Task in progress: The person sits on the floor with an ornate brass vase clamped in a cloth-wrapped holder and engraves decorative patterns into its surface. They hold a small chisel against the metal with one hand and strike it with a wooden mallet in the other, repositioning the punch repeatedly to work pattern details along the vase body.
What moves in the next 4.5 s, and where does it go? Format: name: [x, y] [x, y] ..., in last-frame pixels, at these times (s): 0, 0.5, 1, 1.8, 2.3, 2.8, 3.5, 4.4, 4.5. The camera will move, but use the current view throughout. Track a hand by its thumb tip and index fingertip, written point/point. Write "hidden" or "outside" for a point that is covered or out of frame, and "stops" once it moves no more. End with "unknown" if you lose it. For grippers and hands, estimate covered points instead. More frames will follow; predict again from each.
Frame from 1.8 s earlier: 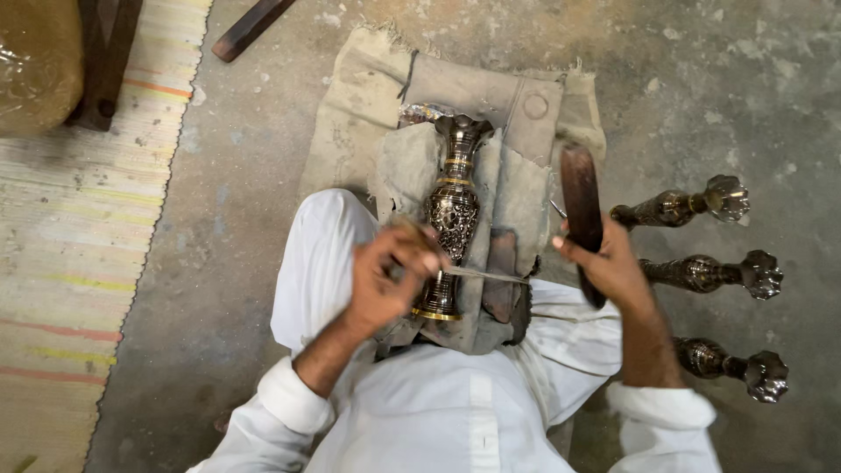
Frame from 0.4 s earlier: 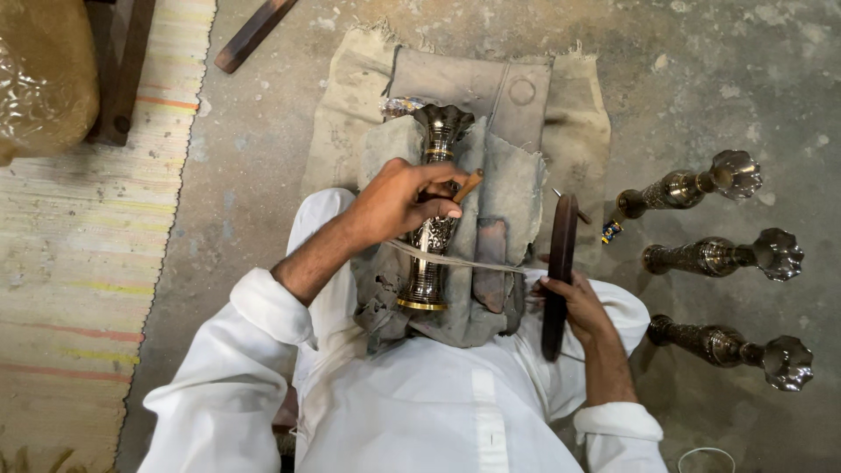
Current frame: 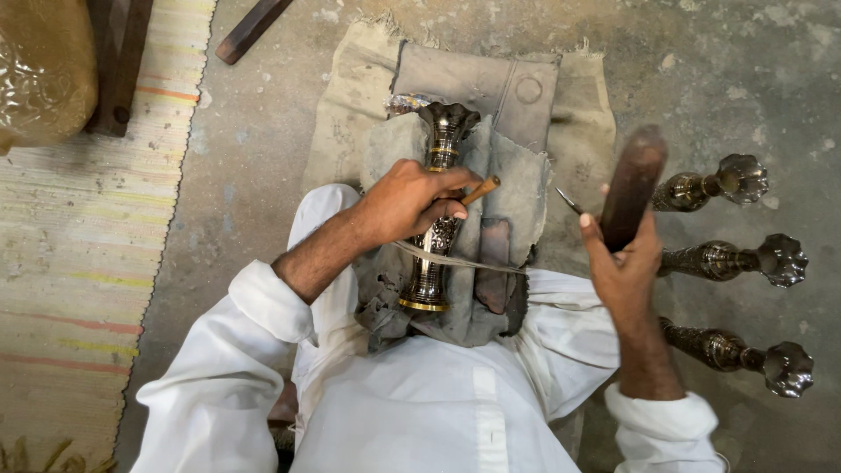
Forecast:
small wooden-handled chisel: [473, 196] [449, 169] [460, 184] [464, 185] [464, 186] [468, 183] [462, 179] stops
dark wooden mallet stick: [628, 204] [583, 213] [559, 212] [596, 162] [591, 167] [590, 153] [612, 140] [597, 149] [600, 156]
left hand: [468, 214]/[474, 186] [455, 194]/[456, 153] [461, 207]/[461, 167] [465, 204]/[459, 173] [467, 204]/[461, 171] [468, 206]/[464, 174] [464, 202]/[459, 165] [468, 196]/[453, 168] [465, 195]/[451, 168]
right hand: [577, 225]/[599, 203] [559, 237]/[570, 211] [536, 237]/[540, 217] [587, 171]/[588, 156] [579, 172]/[589, 160] [579, 168]/[593, 153] [597, 159]/[613, 141] [592, 163]/[593, 141] [594, 164]/[590, 146]

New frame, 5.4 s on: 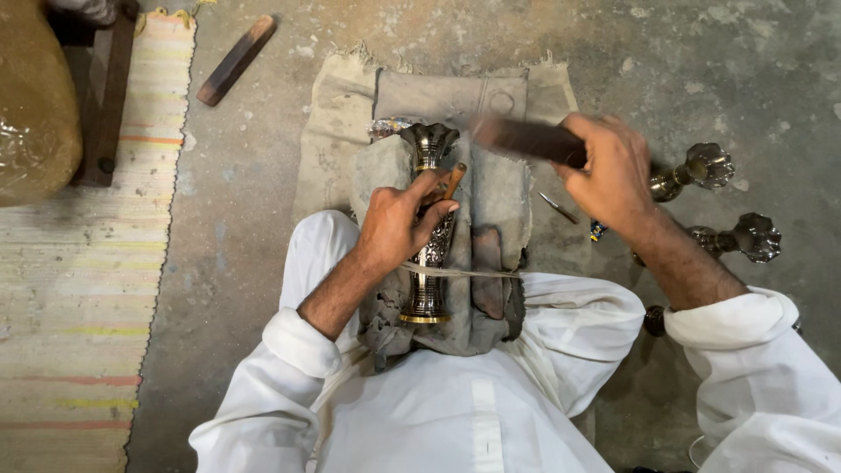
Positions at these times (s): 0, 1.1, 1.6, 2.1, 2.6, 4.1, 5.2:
small wooden-handled chisel: [452, 184] [441, 178] [478, 213] [479, 216] [480, 218] [476, 213] [472, 214]
dark wooden mallet stick: [562, 146] [544, 247] [534, 280] [553, 259] [589, 254] [557, 265] [547, 268]
left hand: [455, 205]/[443, 176] [443, 203]/[447, 167] [466, 236]/[481, 204] [465, 235]/[480, 205] [463, 236]/[482, 211] [465, 231]/[483, 204] [461, 233]/[476, 206]
right hand: [558, 161]/[568, 140] [521, 265]/[525, 249] [515, 297]/[522, 282] [542, 266]/[566, 245] [548, 268]/[572, 251] [549, 279]/[566, 253] [535, 277]/[553, 253]

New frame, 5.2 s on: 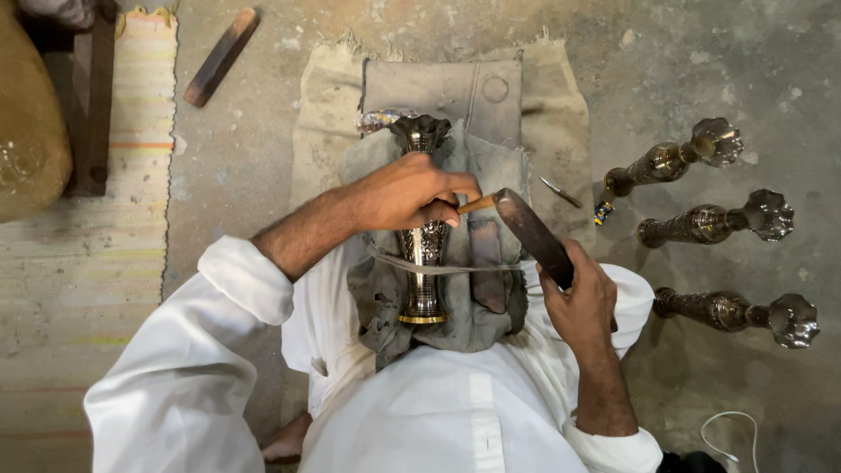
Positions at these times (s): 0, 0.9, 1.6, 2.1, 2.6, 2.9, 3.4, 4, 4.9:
small wooden-handled chisel: [470, 206] [481, 201] [484, 201] [483, 202] [479, 200] [438, 249] [512, 306] [431, 241] [442, 174]
dark wooden mallet stick: [551, 256] [563, 236] [583, 223] [558, 232] [565, 250] [550, 269] [533, 261] [533, 272] [555, 185]
left hand: [460, 227]/[475, 198] [468, 224]/[478, 197] [471, 222]/[485, 191] [469, 224]/[484, 196] [471, 223]/[481, 193] [456, 277]/[461, 252] [493, 334]/[501, 302] [446, 263]/[440, 234] [451, 191]/[433, 158]
right hand: [539, 266]/[556, 241] [546, 248]/[566, 226] [542, 246]/[560, 223] [546, 245]/[571, 223] [556, 261]/[568, 236] [526, 281]/[534, 263] [511, 274]/[519, 260] [510, 285]/[516, 269] [543, 199]/[561, 190]

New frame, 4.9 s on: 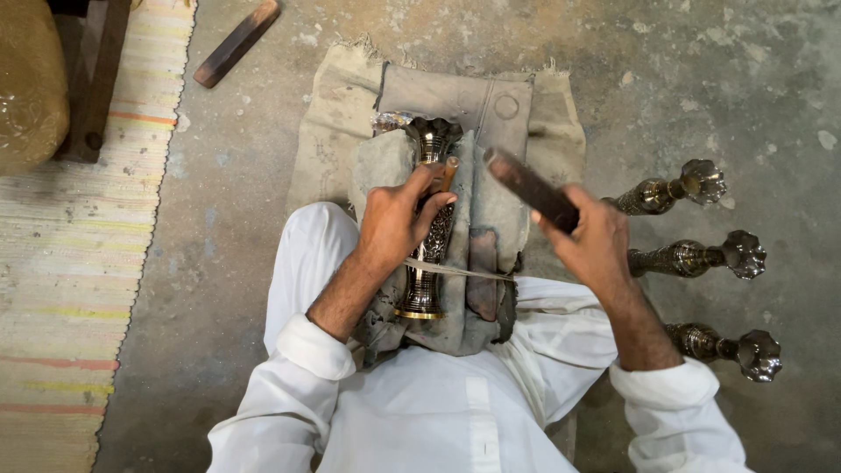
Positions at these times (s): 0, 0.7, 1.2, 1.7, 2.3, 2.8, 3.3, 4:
dark wooden mallet stick: [551, 205] [582, 147] [576, 148] [575, 134] [592, 147] [568, 171] [577, 161] [592, 140]
left hand: [453, 197]/[440, 164] [456, 195]/[442, 167] [456, 193]/[446, 165] [455, 194]/[443, 166] [452, 193]/[441, 160] [455, 198]/[453, 164] stops
right hand: [538, 217]/[556, 210] [582, 159]/[577, 138] [563, 154]/[572, 139] [558, 151]/[570, 134] [575, 155]/[579, 127] [563, 189]/[572, 170] [573, 173]/[579, 151] [572, 171]/[584, 152]

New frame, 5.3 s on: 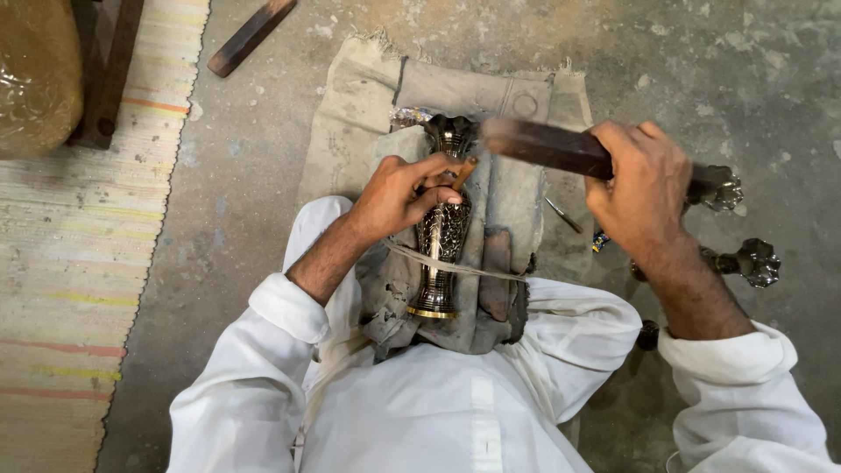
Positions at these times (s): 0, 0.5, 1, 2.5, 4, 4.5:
small wooden-handled chisel: [463, 176] [462, 181] [463, 180] [443, 182] [444, 182] [434, 173]
dark wooden mallet stick: [602, 156] [596, 161] [589, 159] [576, 146] [579, 146] [611, 152]
left hand: [454, 196]/[461, 165] [454, 195]/[463, 164] [455, 197]/[465, 170] [442, 198]/[449, 165] [430, 194]/[446, 166] [440, 185]/[439, 153]
right hand: [595, 168]/[594, 148] [586, 170]/[584, 144] [581, 169]/[595, 149] [568, 161]/[581, 142] [577, 154]/[571, 134] [596, 162]/[577, 138]

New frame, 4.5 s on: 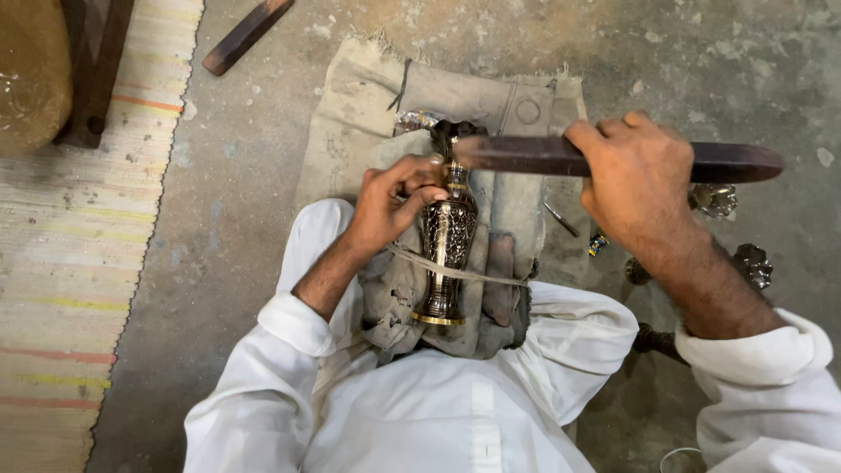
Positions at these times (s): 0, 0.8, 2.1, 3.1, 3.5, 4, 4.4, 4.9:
small wooden-handled chisel: [438, 177] [464, 186] [471, 185] [472, 178] [475, 300] [511, 302] [439, 231] [460, 188]
dark wooden mallet stick: [615, 159] [585, 167] [592, 152] [613, 168] [570, 243] [541, 288] [538, 295] [560, 256]
left hand: [442, 189]/[442, 157] [467, 205]/[465, 168] [470, 207]/[468, 173] [466, 199]/[463, 164] [483, 317]/[487, 291] [474, 334]/[495, 297] [450, 257]/[449, 233] [460, 210]/[461, 172]
right hand: [599, 168]/[581, 144] [570, 181]/[587, 166] [584, 174]/[599, 156] [597, 180]/[600, 153] [540, 259]/[546, 247] [517, 284]/[520, 282] [514, 291]/[519, 288] [538, 270]/[538, 254]

